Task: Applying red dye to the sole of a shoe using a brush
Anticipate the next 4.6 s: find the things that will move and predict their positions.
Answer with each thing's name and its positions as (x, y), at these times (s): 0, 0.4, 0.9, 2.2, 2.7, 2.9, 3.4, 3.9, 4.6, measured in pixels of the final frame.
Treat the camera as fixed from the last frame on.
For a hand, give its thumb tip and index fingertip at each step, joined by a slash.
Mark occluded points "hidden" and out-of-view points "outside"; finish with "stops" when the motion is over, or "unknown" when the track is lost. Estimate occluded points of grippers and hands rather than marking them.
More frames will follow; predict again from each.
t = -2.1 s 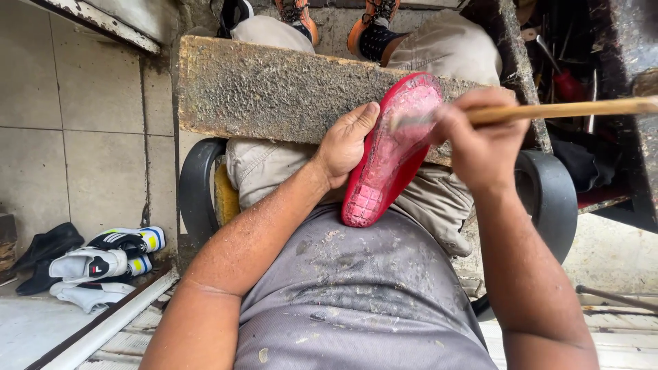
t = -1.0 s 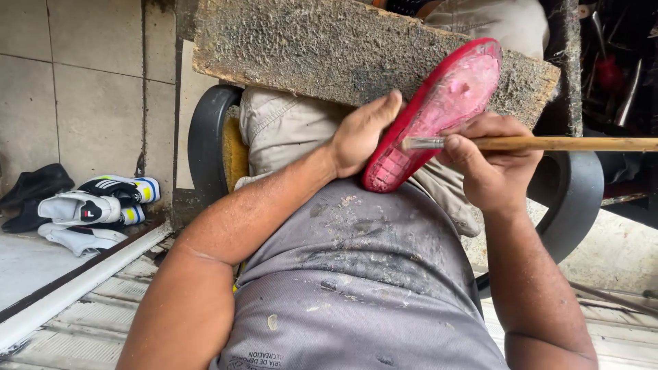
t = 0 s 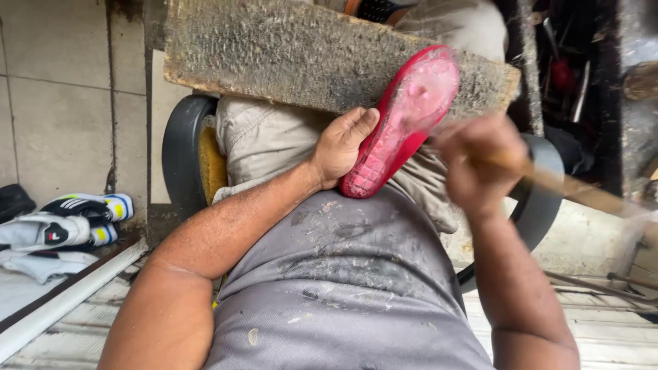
red flat shoe: (401, 121) (400, 124) (421, 130) (377, 114) (426, 105) (498, 131) outside outside outside
long wooden paintbrush: (545, 180) (529, 206) outside (656, 182) (598, 104) (538, 88) outside outside outside
left hand: (376, 111)/(376, 132) (371, 110)/(379, 127) (363, 200)/(396, 129) (344, 196)/(372, 97) (376, 202)/(419, 108) (422, 233)/(473, 169) (369, 163)/(406, 76) (291, 79)/outside outside
right hand: (450, 140)/(458, 152) (398, 197)/(400, 189) outside (550, 161)/(571, 149) (471, 169)/(478, 154) (434, 189)/(444, 135) outside outside (579, 37)/(590, 15)

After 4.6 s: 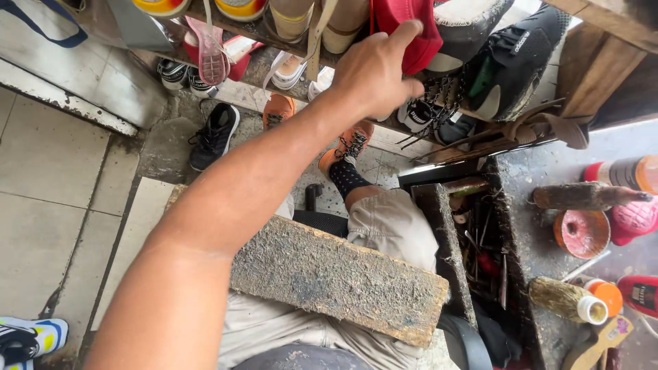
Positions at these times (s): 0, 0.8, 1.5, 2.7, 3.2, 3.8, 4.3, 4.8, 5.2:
red flat shoe: (406, 29) (323, 297) (314, 286) (331, 278) (331, 279) (316, 292) (306, 303) (334, 304) (325, 306)
long wooden paintbrush: outside outside (382, 200) (461, 174) (506, 142) (542, 171) outside (490, 368) (494, 337)
white paper scrap: hidden (364, 260) (330, 237) (425, 198) (492, 184) (511, 194) stops
left hand: (424, 92)/(416, 26) (254, 319)/(310, 312) (249, 311)/(275, 334) (298, 336)/(309, 314) (294, 334)/(307, 316) (283, 337)/(290, 299) (259, 326)/(299, 324) (296, 358)/(312, 337) outside/(282, 318)
right hand: (487, 295)/(493, 278) outside (356, 247)/(367, 224) (452, 202)/(456, 203) (521, 181)/(528, 173) (526, 189)/(550, 190) outside/(466, 365) outside/(405, 361) (414, 354)/(418, 343)

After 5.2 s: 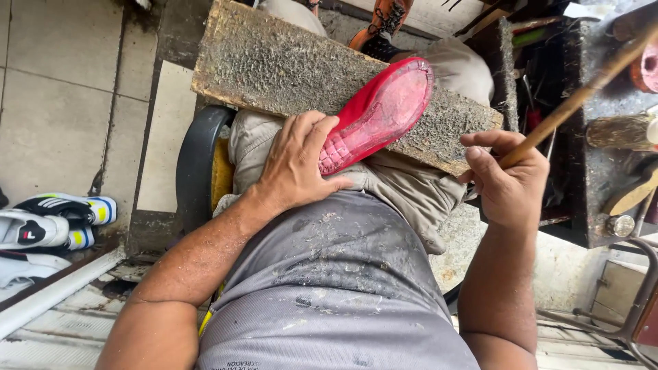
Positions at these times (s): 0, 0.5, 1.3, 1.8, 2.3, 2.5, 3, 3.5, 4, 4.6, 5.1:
red flat shoe: (374, 117) (369, 126) (372, 138) (393, 130) (413, 116) (404, 111) (398, 120) (416, 155) (420, 140) (350, 73) (364, 70)
long wooden paintbrush: (565, 108) (519, 45) (466, 41) (517, 64) (549, 50) (545, 42) (546, 53) (633, 139) (621, 143) outside outside
left hand: (354, 183)/(334, 118) (413, 97)/(424, 59) (405, 114)/(422, 80) (381, 154)/(395, 104) (343, 168)/(355, 105) (336, 145)/(343, 96) (334, 147)/(353, 102) (335, 159)/(364, 112) (326, 143)/(345, 103) (315, 156)/(351, 122) (335, 158)/(363, 121)
right hand: (469, 147)/(473, 141) (445, 109)/(457, 100) (430, 106)/(443, 97) (455, 98)/(462, 91) (488, 91)/(488, 87) (482, 98)/(483, 94) (485, 96)/(487, 89) (551, 159)/(563, 140) (513, 171)/(552, 124) outside outside

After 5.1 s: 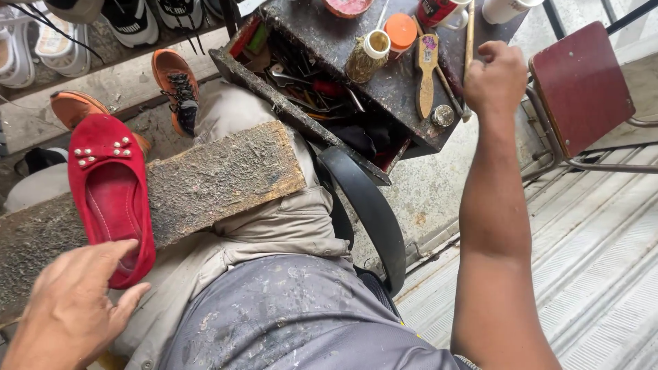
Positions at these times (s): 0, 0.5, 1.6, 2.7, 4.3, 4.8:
crusty yellowish glue jar: (367, 57) (367, 57) (362, 45) (326, 21) outside outside
small crusty jar lid: (443, 115) (461, 104) hidden (338, 10) outside outside
left hand: (145, 288)/(133, 244) (245, 185)/(247, 142) (373, 67)/(353, 17) (336, 38)/outside unknown
right hand: (473, 66)/(473, 55) (446, 111)/(447, 97) unknown

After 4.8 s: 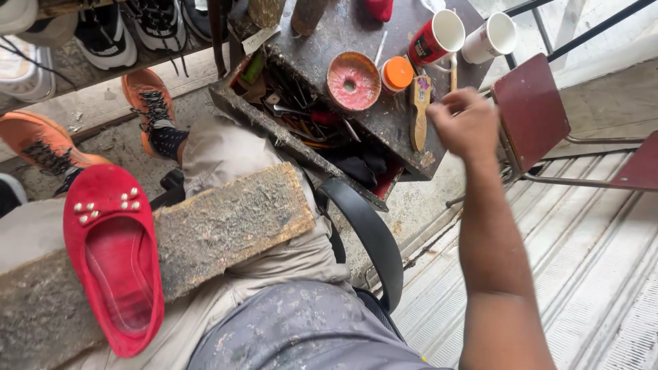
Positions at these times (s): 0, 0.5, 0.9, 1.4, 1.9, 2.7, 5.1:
red flat shoe: (113, 257) (113, 257) (113, 257) (113, 257) (113, 257) (113, 257) (123, 245)
dark brown squeeze bottle: (307, 15) (307, 15) outside (399, 81) (384, 93) (372, 85) (326, 37)
right hand: (434, 106)/(445, 98) (391, 87)/(410, 65) (289, 4)/outside (403, 104)/(405, 68) (406, 114)/(392, 83) (395, 98)/(388, 79) unknown

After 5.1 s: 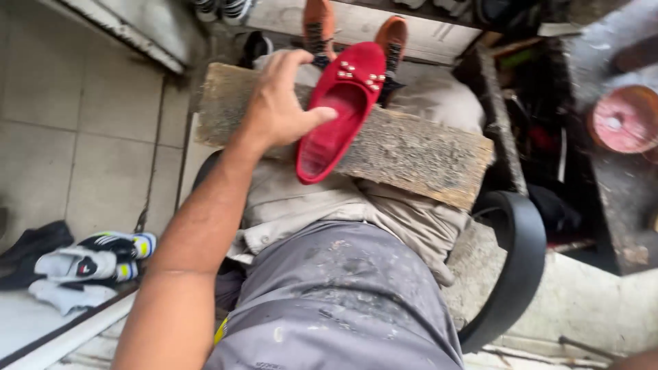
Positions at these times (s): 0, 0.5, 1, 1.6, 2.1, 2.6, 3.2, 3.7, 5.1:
red flat shoe: (339, 111) (358, 115) (386, 189) (381, 194) (389, 182) (398, 176) (394, 179) stops
long wooden paintbrush: hidden outside outside outside outside (646, 166) (567, 158) (582, 161) (551, 172)
left hand: (333, 114)/(312, 60) (346, 98)/(367, 73) (371, 191)/(379, 191) (370, 186)/(385, 163) (383, 161)/(397, 155) (387, 152)/(386, 161) (385, 155)/(395, 157) stops

